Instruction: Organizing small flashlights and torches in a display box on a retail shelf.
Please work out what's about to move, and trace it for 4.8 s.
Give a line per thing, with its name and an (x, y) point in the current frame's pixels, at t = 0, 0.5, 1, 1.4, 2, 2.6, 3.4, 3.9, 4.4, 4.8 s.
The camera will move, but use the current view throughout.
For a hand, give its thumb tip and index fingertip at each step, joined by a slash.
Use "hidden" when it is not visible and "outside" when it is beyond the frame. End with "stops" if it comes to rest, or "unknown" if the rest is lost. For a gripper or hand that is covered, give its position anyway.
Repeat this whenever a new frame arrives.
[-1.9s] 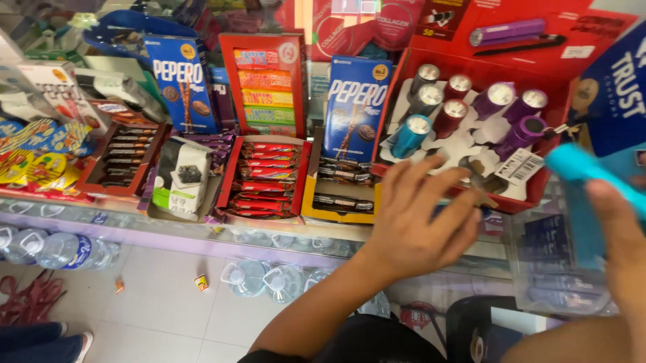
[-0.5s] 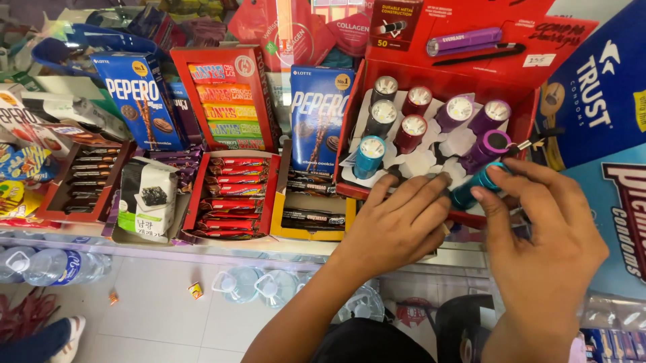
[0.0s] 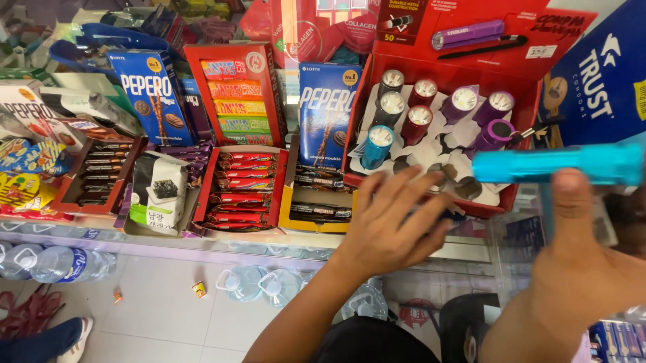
teal metal flashlight: (555, 164) (435, 158) (414, 162) (526, 162) (453, 167) (462, 158) stops
purple metal flashlight: (459, 104) (459, 104) (459, 104) (459, 104) (459, 104) (459, 104) (493, 103) (488, 71) (584, 26) (572, 132)
left hand: (446, 220)/(444, 191) (410, 208)/(405, 188) (400, 203)/(394, 183) (437, 215)/(451, 184) (431, 208)/(432, 191) (449, 227)/(451, 196) (476, 145)/(458, 86) (478, 141)/(453, 88) (481, 140)/(457, 105) (527, 157)/(514, 105)
right hand: (540, 190)/(596, 172) (433, 160)/(470, 150) (413, 170)/(433, 148) (526, 173)/(578, 154) (447, 175)/(471, 155) (458, 181)/(481, 144) (466, 116)/(473, 77) (488, 77)/(504, 44) outside/(617, 14) (643, 145)/(615, 138)

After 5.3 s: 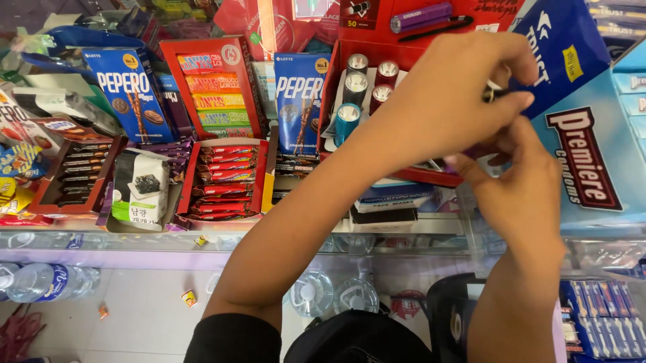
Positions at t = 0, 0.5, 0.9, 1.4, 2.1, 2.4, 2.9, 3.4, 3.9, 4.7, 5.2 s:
purple metal flashlight: (492, 116) (509, 103) (469, 141) (477, 157) (481, 148) (475, 152) (432, 148) stops
purple metal flashlight: (454, 91) (454, 91) (454, 91) (454, 91) (454, 91) (454, 91) (454, 91) hidden hidden (445, 75) (437, 71)
left hand: (525, 95)/(518, 77) (560, 125)/(548, 88) (471, 151)/(469, 121) (444, 168)/(437, 153) (459, 132)/(449, 134) (437, 186)/(432, 166) (433, 195)/(440, 176) (470, 102)/(484, 81) (455, 97)/(451, 65) (452, 89)/(442, 57) (452, 91)/(443, 61)
right hand: (454, 154)/(477, 131) (451, 154)/(478, 127) (451, 160)/(476, 125) (469, 168)/(481, 135) (479, 160)/(500, 131) (481, 156)/(491, 126) (490, 165)/(487, 155) (429, 198)/(460, 180) (421, 195)/(462, 162) (461, 92)/(486, 56) (458, 99)/(466, 75)

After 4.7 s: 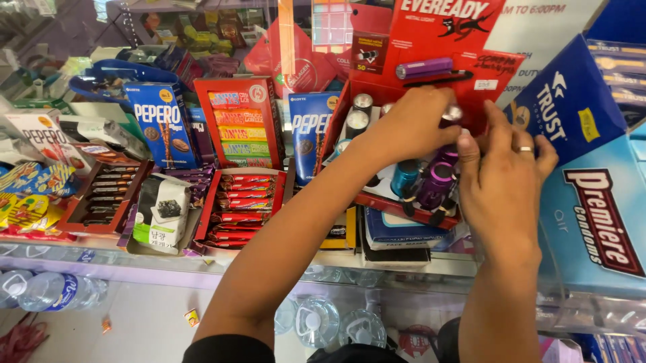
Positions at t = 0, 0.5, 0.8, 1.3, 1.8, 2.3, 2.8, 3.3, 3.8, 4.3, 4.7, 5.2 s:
purple metal flashlight: (451, 116) (444, 112) (439, 110) (433, 110) (436, 112) hidden hidden hidden hidden hidden hidden hidden
left hand: (458, 129)/(448, 100) (457, 132)/(449, 105) (455, 114)/(437, 93) (451, 118)/(428, 96) (451, 116)/(431, 95) (457, 133)/(447, 113) (450, 139)/(453, 122) (443, 132)/(431, 117) (460, 146)/(459, 132) (440, 141)/(434, 122) (440, 144)/(436, 119) (455, 139)/(462, 127)
right hand: (465, 136)/(489, 104) (462, 141)/(470, 119) (446, 147)/(458, 122) (440, 154)/(454, 133) (445, 154)/(460, 130) (442, 166)/(458, 139) (426, 176)/(470, 168) (427, 171)/(468, 162) (427, 173)/(468, 160) (429, 179)/(468, 123) (398, 189)/(451, 142) (396, 193)/(458, 142)

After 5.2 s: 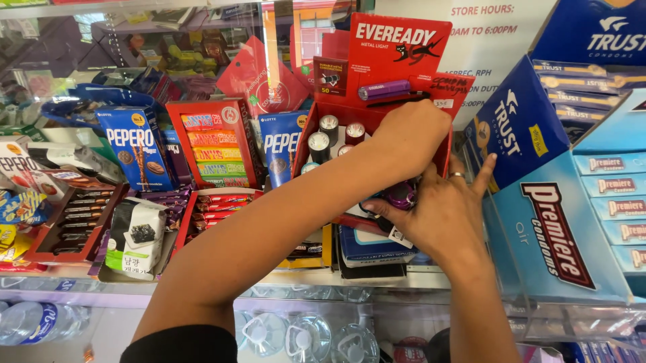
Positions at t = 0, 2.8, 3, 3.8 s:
left hand: (423, 151)/(429, 139) (416, 153)/(423, 147) (410, 146)/(418, 137) (417, 157)/(422, 146)

